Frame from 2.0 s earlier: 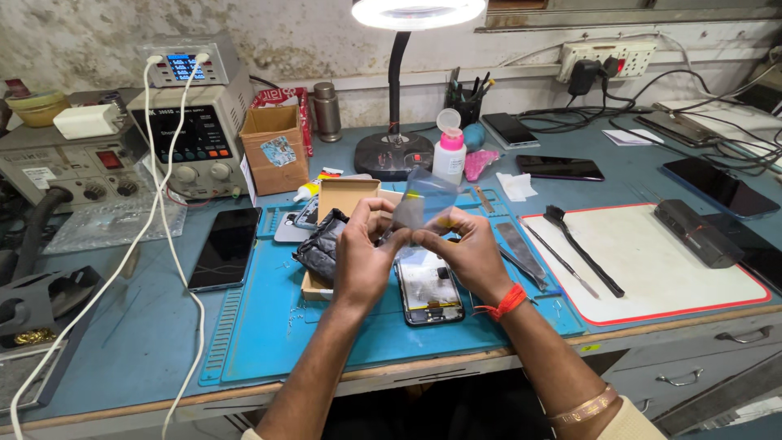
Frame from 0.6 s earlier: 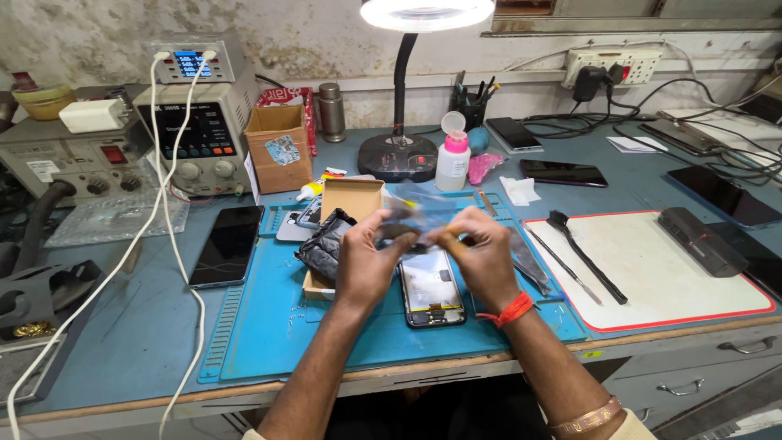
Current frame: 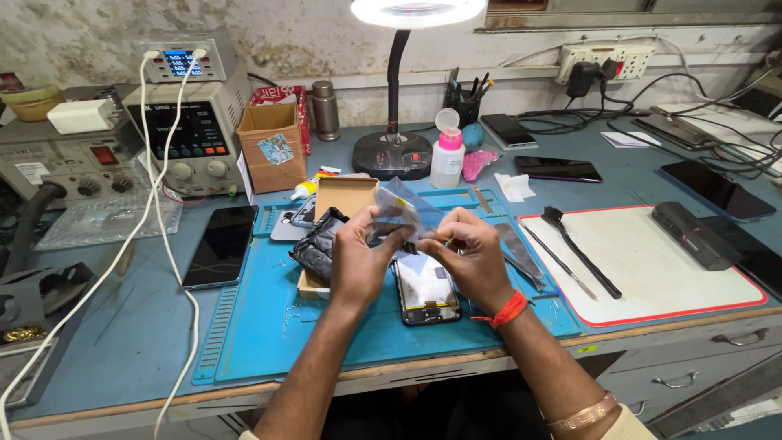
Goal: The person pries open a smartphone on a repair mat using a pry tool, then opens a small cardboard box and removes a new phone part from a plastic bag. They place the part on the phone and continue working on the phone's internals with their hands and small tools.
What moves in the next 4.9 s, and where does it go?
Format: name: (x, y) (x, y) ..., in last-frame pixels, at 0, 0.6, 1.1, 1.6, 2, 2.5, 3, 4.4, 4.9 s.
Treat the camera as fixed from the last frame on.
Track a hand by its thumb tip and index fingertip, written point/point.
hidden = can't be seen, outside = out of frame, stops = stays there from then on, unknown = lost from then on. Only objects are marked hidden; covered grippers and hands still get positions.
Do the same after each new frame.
translucent anti-static plastic bag: (407, 210) (423, 202) (419, 210) (425, 200) (424, 205) (425, 194) (415, 221) (425, 233) (414, 237)
left hand: (413, 233)/(405, 217) (416, 234)/(408, 216) (412, 244)/(402, 221) (410, 239)/(403, 212) (414, 238)/(410, 216) (402, 223)/(403, 205) (401, 230)/(373, 185) (406, 231)/(408, 216) (382, 220)/(401, 215)
right hand: (422, 241)/(429, 240) (430, 229)/(438, 234) (427, 236)/(428, 231) (423, 242)/(428, 214) (424, 241)/(428, 209) (430, 228)/(443, 194) (440, 223)/(443, 187) (423, 242)/(428, 209) (423, 247)/(421, 225)

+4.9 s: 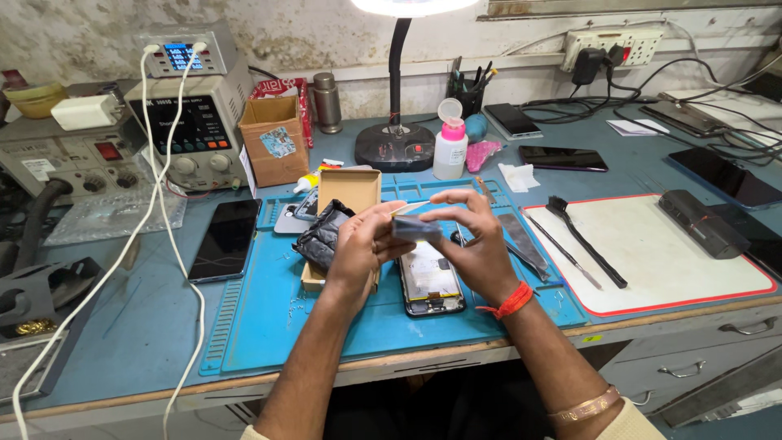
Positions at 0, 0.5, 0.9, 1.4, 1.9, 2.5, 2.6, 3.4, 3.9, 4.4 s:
translucent anti-static plastic bag: (418, 229) (441, 203) (437, 205) (439, 206) (444, 204) (436, 212) (442, 208) (447, 207) hidden hidden
white card with yellow tape: (401, 215) (417, 229) (406, 224) (414, 204) (391, 226) (393, 233) (398, 233) (424, 215) (432, 229) (422, 220)
left hand: (385, 213)/(404, 207) (410, 223)/(405, 223) (398, 217)/(394, 210) (411, 223)/(403, 219) (402, 226)/(369, 185) (391, 216)/(395, 203) (393, 223)/(395, 204) (421, 233)/(421, 191) (428, 237)/(414, 218) (419, 229)/(402, 208)
right hand: (426, 239)/(424, 217) (448, 209)/(448, 201) (445, 213)/(454, 193) (450, 210)/(452, 192) (458, 203)/(465, 174) (445, 214)/(443, 207) (445, 212)/(449, 205) (446, 213)/(461, 192) (441, 229)/(439, 203) (490, 196)/(443, 203)

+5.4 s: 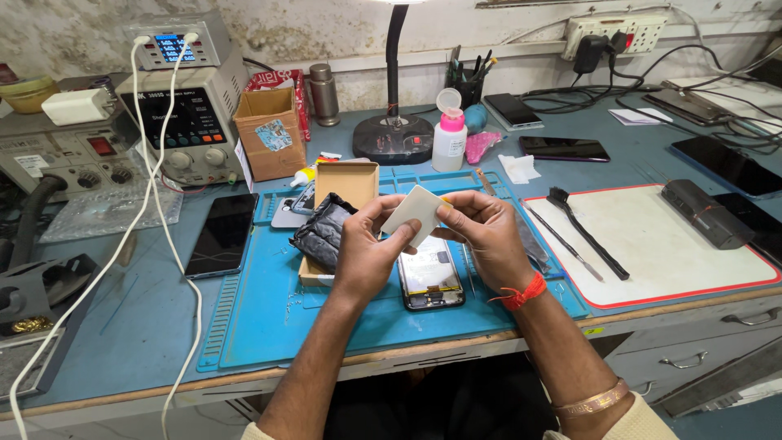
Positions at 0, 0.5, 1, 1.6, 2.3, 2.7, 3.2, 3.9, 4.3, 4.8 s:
white card with yellow tape: (414, 215) (416, 217) (420, 215) (438, 199) (440, 195) (426, 206) (428, 206) (419, 218) (416, 224) hidden
black bubble-wrap pouch: (319, 233) (319, 233) (319, 233) (348, 223) (344, 213) (376, 219) (385, 227) stops
left hand: (418, 223)/(416, 201) (415, 223)/(415, 202) (421, 226)/(418, 201) (371, 220)/(350, 186) (359, 245)/(311, 172) (376, 253)/(361, 181) (378, 258)/(373, 190) (390, 264)/(383, 187) (398, 265)/(387, 188) (402, 258)/(379, 182)
right hand: (445, 210)/(437, 205) (459, 196)/(440, 204) (449, 201)/(442, 203) (444, 203)/(435, 192) (446, 199)/(436, 182) (432, 214)/(432, 187) (435, 214)/(441, 187) (427, 222)/(431, 214) (422, 231)/(419, 224) (420, 234)/(426, 195)

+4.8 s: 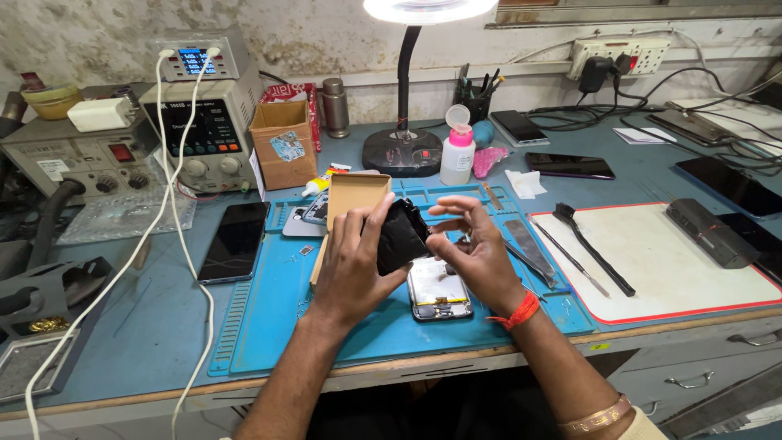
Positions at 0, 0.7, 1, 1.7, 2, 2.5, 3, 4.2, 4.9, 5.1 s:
black bubble-wrap pouch: (400, 237) (348, 235) (354, 252) (362, 262) (364, 265) (364, 265) (364, 265) hidden hidden hidden
small brown cardboard box with hinged lid: (352, 203) (352, 203) (352, 203) (356, 240) (359, 239) (361, 238) (360, 243) (364, 266) stops
left hand: (409, 269)/(388, 194) (369, 235)/(313, 193) (349, 238)/(319, 207) (352, 248)/(328, 227) (336, 255)/(333, 245) (342, 247)/(311, 185) (321, 189)/(337, 199) (350, 287)/(347, 276) (355, 286)/(350, 273) (358, 285)/(352, 268)
right hand: (427, 246)/(433, 208) (427, 236)/(425, 216) (425, 237)/(421, 222) (424, 237)/(419, 225) (407, 272)/(407, 260) (406, 283)/(406, 270) (408, 284)/(407, 272) (407, 281)/(407, 270) (405, 280)/(401, 279) (403, 285)/(397, 280)

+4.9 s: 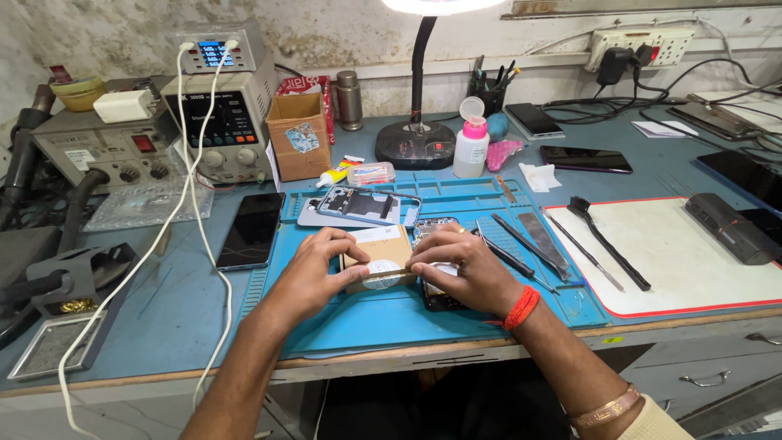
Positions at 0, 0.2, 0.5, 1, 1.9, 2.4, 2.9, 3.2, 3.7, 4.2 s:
left hand: (366, 276)/(362, 264) (369, 276)/(364, 260) (370, 277)/(364, 251) (351, 266)/(354, 242) (350, 198)/(350, 203) (348, 197)/(352, 215) (349, 203)/(350, 229) (354, 215)/(355, 231) (357, 258)/(369, 238) (361, 282)/(366, 249)
right hand: (417, 272)/(412, 270) (414, 276)/(408, 271) (412, 279)/(411, 276) (415, 275)/(405, 251) (405, 274)/(400, 259) (391, 274)/(372, 250) (390, 266)/(356, 260) (383, 272)/(368, 260) (412, 304)/(383, 276) (426, 267)/(410, 260)

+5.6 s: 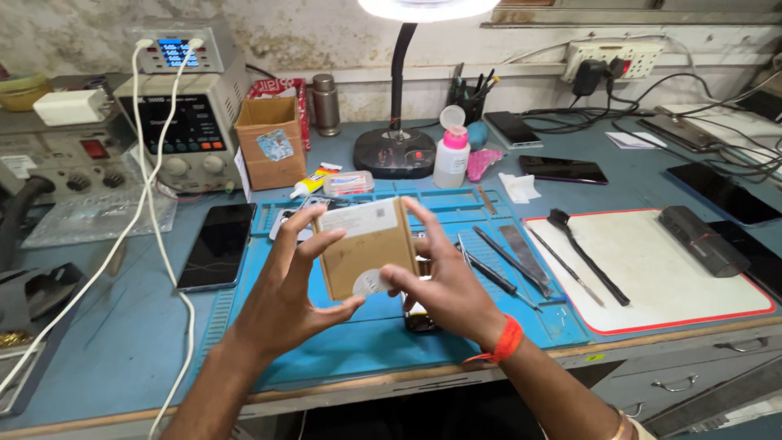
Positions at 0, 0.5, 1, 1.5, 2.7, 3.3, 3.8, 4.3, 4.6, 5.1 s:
small brown cardboard box with hinged lid: (365, 248) (637, 211) (630, 225) stops
silver tweezers: (464, 252) (464, 252) (464, 252) hidden (528, 215) (503, 225) (468, 235) (463, 248) (459, 242) (457, 243)
black precision screwdriver: (495, 277) (495, 277) (495, 277) (485, 240) (516, 246) hidden hidden hidden hidden hidden
small black camera module: hidden hidden hidden hidden hidden (414, 261) (420, 265) (438, 265) (441, 271) (440, 272)
left hand: (360, 306)/(338, 226) (383, 254)/(379, 220) (409, 263)/(411, 246) (410, 264)/(412, 247) (401, 269)/(406, 248) (399, 267)/(407, 250) (404, 268)/(410, 253) (418, 270)/(425, 251) (425, 273)/(429, 262) (423, 273)/(430, 266)
right hand: (386, 271)/(405, 199) (655, 218)/(679, 196) (523, 257)/(535, 229) (495, 253)/(490, 224) (532, 210)/(551, 199) (495, 230)/(495, 219) (477, 251)/(477, 235) (452, 287)/(446, 251) (455, 283)/(449, 264) (452, 279)/(443, 263)

